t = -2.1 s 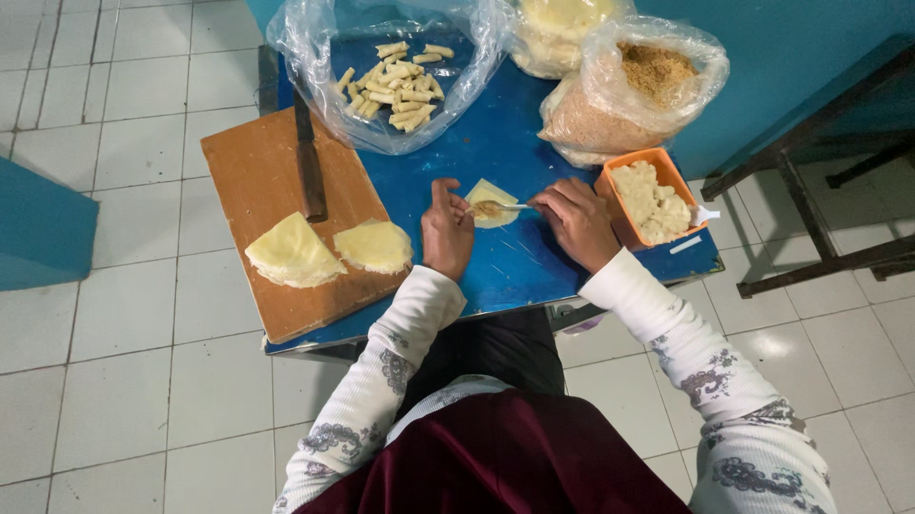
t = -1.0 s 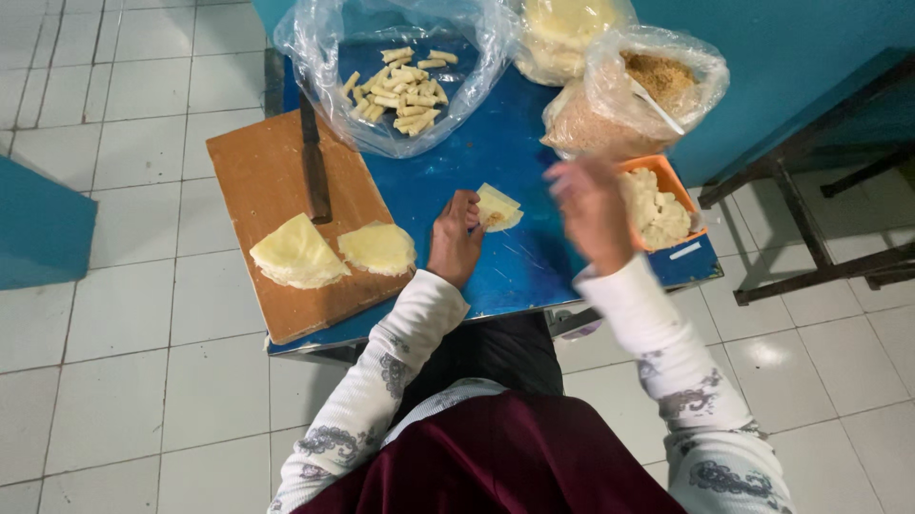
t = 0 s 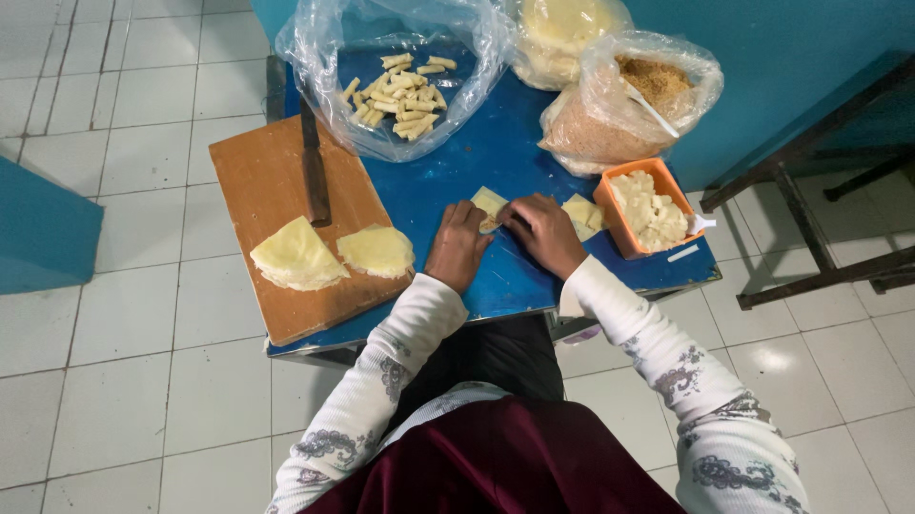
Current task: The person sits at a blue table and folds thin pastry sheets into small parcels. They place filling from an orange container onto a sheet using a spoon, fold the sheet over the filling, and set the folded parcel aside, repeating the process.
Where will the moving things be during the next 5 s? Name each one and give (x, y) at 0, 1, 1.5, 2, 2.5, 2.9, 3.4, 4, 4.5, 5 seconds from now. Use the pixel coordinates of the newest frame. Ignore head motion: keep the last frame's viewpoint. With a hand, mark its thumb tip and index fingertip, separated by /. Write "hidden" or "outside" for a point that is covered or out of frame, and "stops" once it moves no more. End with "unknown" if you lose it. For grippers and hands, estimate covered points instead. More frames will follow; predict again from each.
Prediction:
white plastic spoon: (649, 109) (649, 109) (649, 109) (649, 109) (649, 109) (649, 109) (654, 105) (659, 101) (680, 96) (531, 228)
thin pastry sheet: hidden hidden hidden hidden (484, 217) (484, 217) (503, 207) (492, 246) stops
left hand: (488, 240)/(487, 217) (479, 198)/(482, 199) (483, 208)/(482, 207) (479, 201)/(475, 202) (471, 221)/(459, 204) (471, 214)/(462, 206) (500, 204)/(494, 191) (470, 257)/(467, 223) (461, 260)/(453, 221) (457, 261)/(444, 221)
right hand: (504, 220)/(506, 216) (489, 221)/(487, 210) (487, 210)/(486, 202) (487, 211)/(484, 199) (497, 209)/(477, 186) (478, 194)/(455, 152) (591, 43)/(582, 13) (679, 115)/(679, 113) (708, 112)/(702, 104) (568, 233)/(558, 229)

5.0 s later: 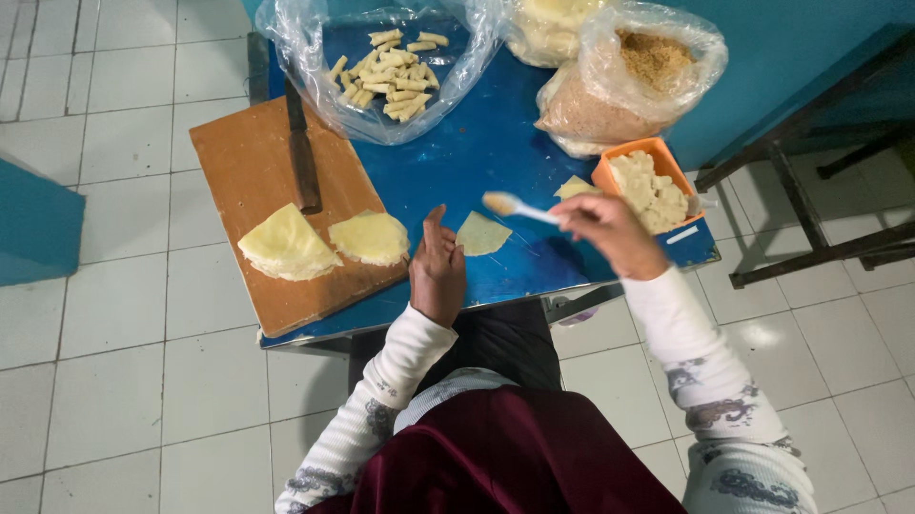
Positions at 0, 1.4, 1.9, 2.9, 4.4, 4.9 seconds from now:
white plastic spoon: (528, 211) (651, 86) stops
left hand: (453, 247)/(439, 206) (451, 245)/(439, 204) (451, 247)/(439, 204) (481, 258)/(473, 224) (468, 224)/(467, 229) (473, 229)/(468, 227)
right hand: (566, 216)/(555, 212) (472, 257)/(474, 234) (495, 236)/(491, 226) (498, 244)/(499, 238) (485, 235)/(482, 224) (484, 235)/(484, 222)

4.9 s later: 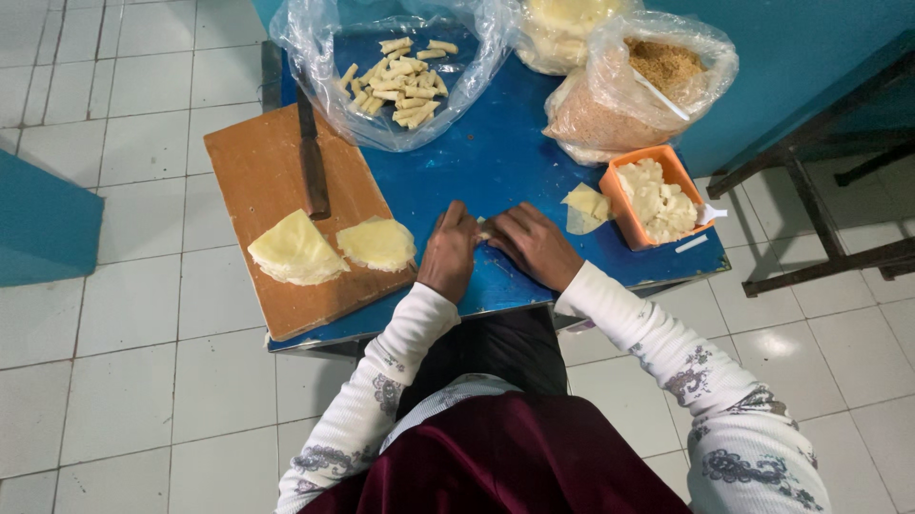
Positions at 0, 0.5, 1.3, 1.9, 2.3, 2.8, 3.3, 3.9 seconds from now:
thin pastry sheet: (483, 230) (474, 224) (469, 216) hidden hidden hidden hidden hidden
small stack of pastry sheets: (376, 244) (376, 244) (388, 243) (445, 277) (513, 215) (470, 242) (471, 265) (469, 246)
thin pastry sheet: hidden hidden hidden hidden hidden hidden (520, 183) (491, 211)
left hand: (480, 236)/(475, 233) (439, 240)/(444, 220) (368, 227)/(369, 217) (429, 250)/(425, 226) (483, 248)/(481, 223) (456, 238)/(469, 243) (461, 263)/(448, 256) (454, 253)/(461, 258)
right hand: (491, 242)/(491, 228) (499, 231)/(477, 202) (472, 223)/(465, 210) (456, 265)/(453, 226) (531, 211)/(538, 183) (481, 244)/(483, 230) (525, 192)/(520, 189) (477, 265)/(482, 249)

